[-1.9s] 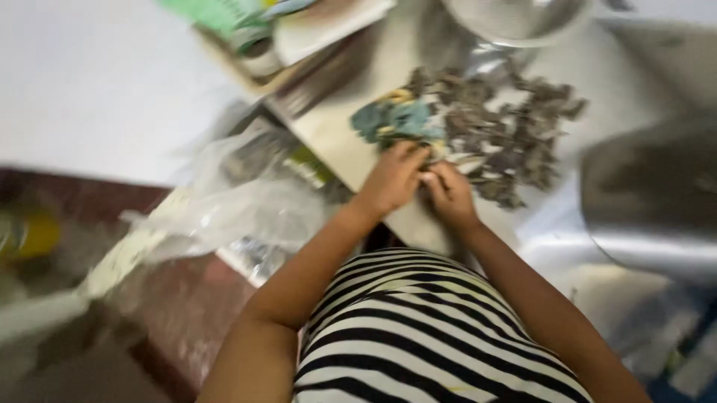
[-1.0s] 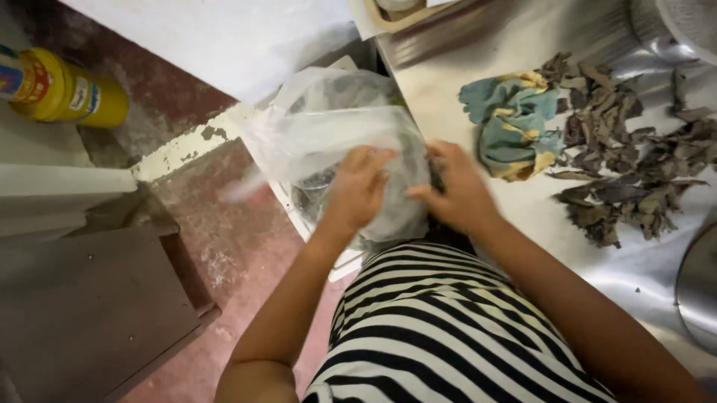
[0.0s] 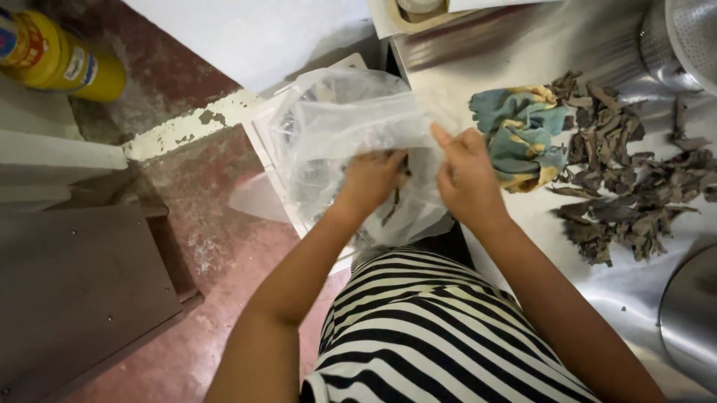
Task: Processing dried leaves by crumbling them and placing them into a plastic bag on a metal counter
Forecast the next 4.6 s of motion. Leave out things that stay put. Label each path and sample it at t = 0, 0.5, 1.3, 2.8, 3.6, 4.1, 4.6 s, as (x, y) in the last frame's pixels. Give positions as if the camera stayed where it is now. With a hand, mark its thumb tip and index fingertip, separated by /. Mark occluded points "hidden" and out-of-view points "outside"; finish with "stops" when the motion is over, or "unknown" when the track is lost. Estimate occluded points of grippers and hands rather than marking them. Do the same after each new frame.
clear plastic bag of leaves: (353, 162) (350, 168) (354, 152) (345, 173) (344, 188) stops
handful of dried leaves: hidden hidden hidden (361, 213) (340, 187) (348, 219) (466, 255)
left hand: (400, 177)/(403, 154) (345, 210)/(350, 178) (386, 157)/(369, 140) (351, 198)/(340, 191) (365, 177)/(354, 166) (372, 234)/(327, 203) (461, 283)/(451, 225)
right hand: (446, 168)/(434, 127) (453, 169)/(447, 117) (451, 170)/(449, 125) (363, 196)/(361, 184) (350, 202)/(352, 158) (361, 255)/(361, 199) (466, 292)/(504, 230)

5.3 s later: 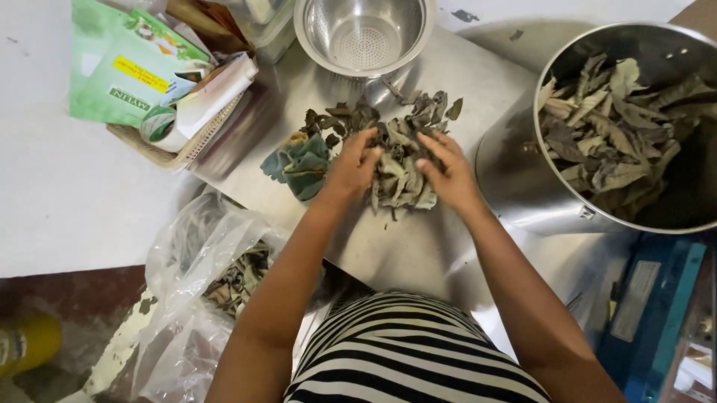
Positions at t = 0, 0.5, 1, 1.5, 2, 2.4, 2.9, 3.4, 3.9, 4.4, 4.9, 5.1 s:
green and yellow cloth: (298, 165) (298, 165) (302, 160) (300, 168) (304, 164) (306, 170) (305, 179) (242, 158) (310, 188) (371, 244) (336, 253) (345, 243)
single dried leaf: hidden (442, 193) (432, 169) (391, 215) (358, 196) (340, 191) (379, 141) (346, 224) (374, 186) (383, 214) (378, 219) (378, 224)
left hand: (379, 146)/(376, 127) (350, 231)/(354, 227) (343, 190)/(333, 176) (298, 182)/(293, 169) (326, 188)/(317, 186) (328, 218)/(328, 206) (298, 207)/(292, 202) (193, 170)/(191, 161) (314, 199)/(306, 191) (389, 278)/(376, 268) (298, 246)/(293, 232) (320, 230)/(324, 231)
right hand: (418, 164)/(420, 135) (429, 197)/(435, 180) (427, 190)/(436, 153) (389, 225)/(382, 209) (362, 204)/(351, 195) (342, 201)/(338, 193) (384, 154)/(379, 149) (352, 232)/(347, 229) (377, 195)/(372, 185) (388, 218)/(390, 212) (383, 238)/(386, 217) (393, 233)/(389, 219)

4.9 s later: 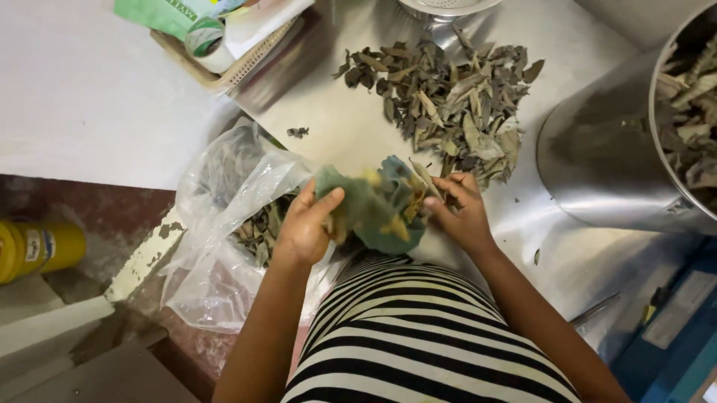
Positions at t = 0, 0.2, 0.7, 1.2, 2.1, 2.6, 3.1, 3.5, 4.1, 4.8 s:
green and yellow cloth: (375, 207) (385, 199) (391, 198) (392, 192) (400, 192) (401, 191) (394, 195) (398, 192) stops
single dried leaf: (425, 179) (423, 185) (425, 191) (442, 194) (441, 188) (439, 185) (446, 183) (441, 181) (448, 183) (445, 191)
left hand: (342, 192)/(338, 176) (365, 180)/(367, 182) (344, 153)/(349, 133) (422, 199)/(426, 197) (423, 204)/(428, 195) (418, 203)/(426, 199) (432, 217)/(437, 203) (427, 212)/(432, 201) (438, 216)/(452, 206) (449, 212)/(448, 213)
right hand: (426, 200)/(433, 179) (437, 197)/(436, 181) (434, 212)/(439, 178) (445, 211)/(454, 193) (454, 190)/(441, 178) (452, 185)/(438, 171) (466, 185)/(455, 162) (462, 185)/(448, 165) (466, 175)/(446, 159) (466, 177)/(441, 164)

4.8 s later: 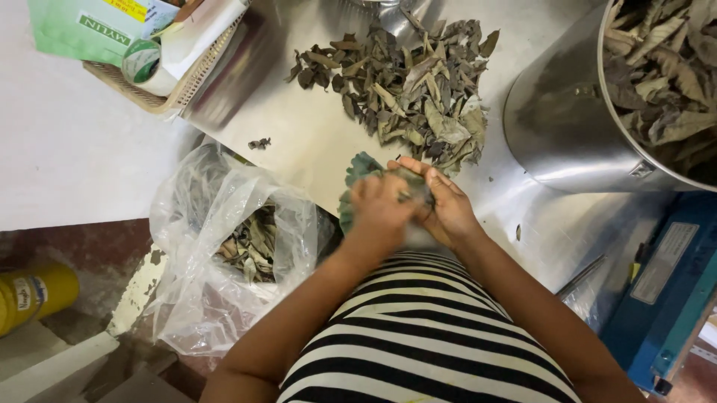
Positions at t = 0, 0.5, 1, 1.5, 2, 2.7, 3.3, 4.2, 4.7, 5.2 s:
green and yellow cloth: (367, 188) (369, 185) (363, 195) (345, 166) (334, 152) (363, 178) (344, 161) (365, 155) (357, 154) (365, 151)
single dried leaf: (413, 185) (407, 186) (399, 178) (390, 161) (384, 169) (421, 136) (389, 141) (386, 170) (375, 165) (364, 175)
left hand: (420, 206)/(419, 207) (412, 208)/(406, 193) (341, 163)/(344, 160) (309, 124)/(319, 125) (308, 97)/(320, 111) (352, 243)/(354, 227) (358, 185)/(355, 152) (376, 155)/(369, 156) (359, 150)/(362, 140) (369, 157)/(374, 152)
right hand: (431, 168)/(406, 157) (426, 173)/(386, 157) (402, 185)/(403, 177) (386, 168)/(393, 163) (387, 173)/(388, 168) (422, 135)/(427, 130) (400, 135)/(396, 134) (392, 144)/(384, 136) (380, 158)/(375, 139) (360, 191)/(363, 144)

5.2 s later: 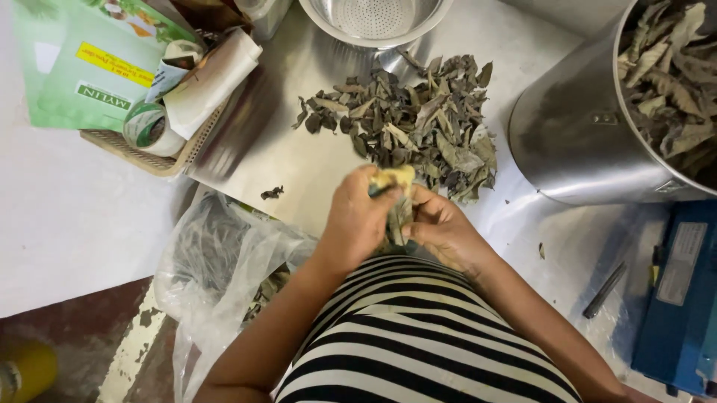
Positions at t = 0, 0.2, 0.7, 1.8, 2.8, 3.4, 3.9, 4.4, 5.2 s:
green and yellow cloth: (389, 193) (399, 208) (399, 216) (402, 203) (403, 208) (403, 209) (409, 218) (412, 206) (389, 215)
single dried leaf: (398, 219) (405, 185) (414, 193) (425, 221) (425, 210) (431, 208) (426, 193) (439, 225) outside
left hand: (394, 199)/(396, 192) (413, 226)/(417, 217) (420, 242)/(415, 242) (426, 202)/(404, 185) (437, 234)/(417, 212) (404, 216)/(416, 219) (437, 238)/(435, 239) (425, 221)/(407, 197) (362, 230)/(375, 219)
right hand: (396, 236)/(392, 189) (412, 232)/(407, 177) (429, 197)/(416, 184) (422, 189)/(414, 190) (427, 183)/(422, 191) (437, 183)/(432, 191) (432, 182)/(425, 187) (432, 199)/(428, 194) outside

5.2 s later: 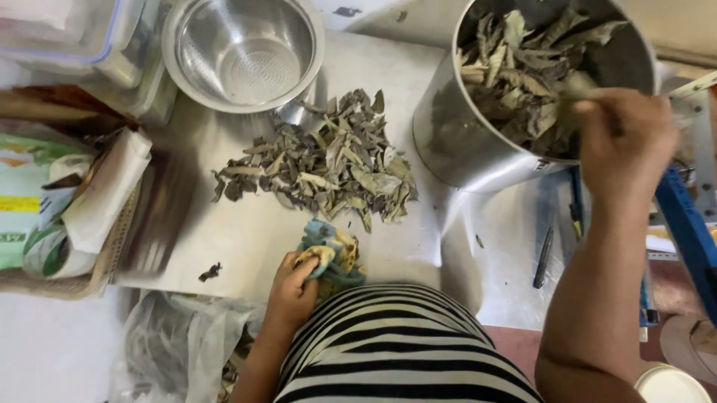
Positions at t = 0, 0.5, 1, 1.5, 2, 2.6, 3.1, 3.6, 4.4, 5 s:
green and yellow cloth: (332, 253) (330, 256) (325, 257) (243, 276) (305, 258) (306, 253) (304, 254) (274, 255) (280, 252) (285, 251)
single dried leaf: hidden (392, 176) (382, 187) (358, 219) (349, 243) (361, 256) stops
left hand: (310, 276)/(320, 260) (332, 276)/(313, 256) (313, 259)/(302, 246) (176, 253)/(169, 242) (345, 259)/(336, 238) (356, 257)/(342, 230) (347, 254)/(334, 229) (318, 260)/(316, 238) (338, 258)/(340, 257) (347, 259)/(352, 256)
right hand: (583, 101)/(587, 104) (379, 202)/(383, 186) (389, 189)/(389, 190) (369, 226)/(371, 223) (361, 268)/(356, 260) (361, 267)/(355, 258) (366, 272)/(352, 250) (363, 275)/(340, 241) (362, 279)/(338, 232) (365, 285)/(340, 232)

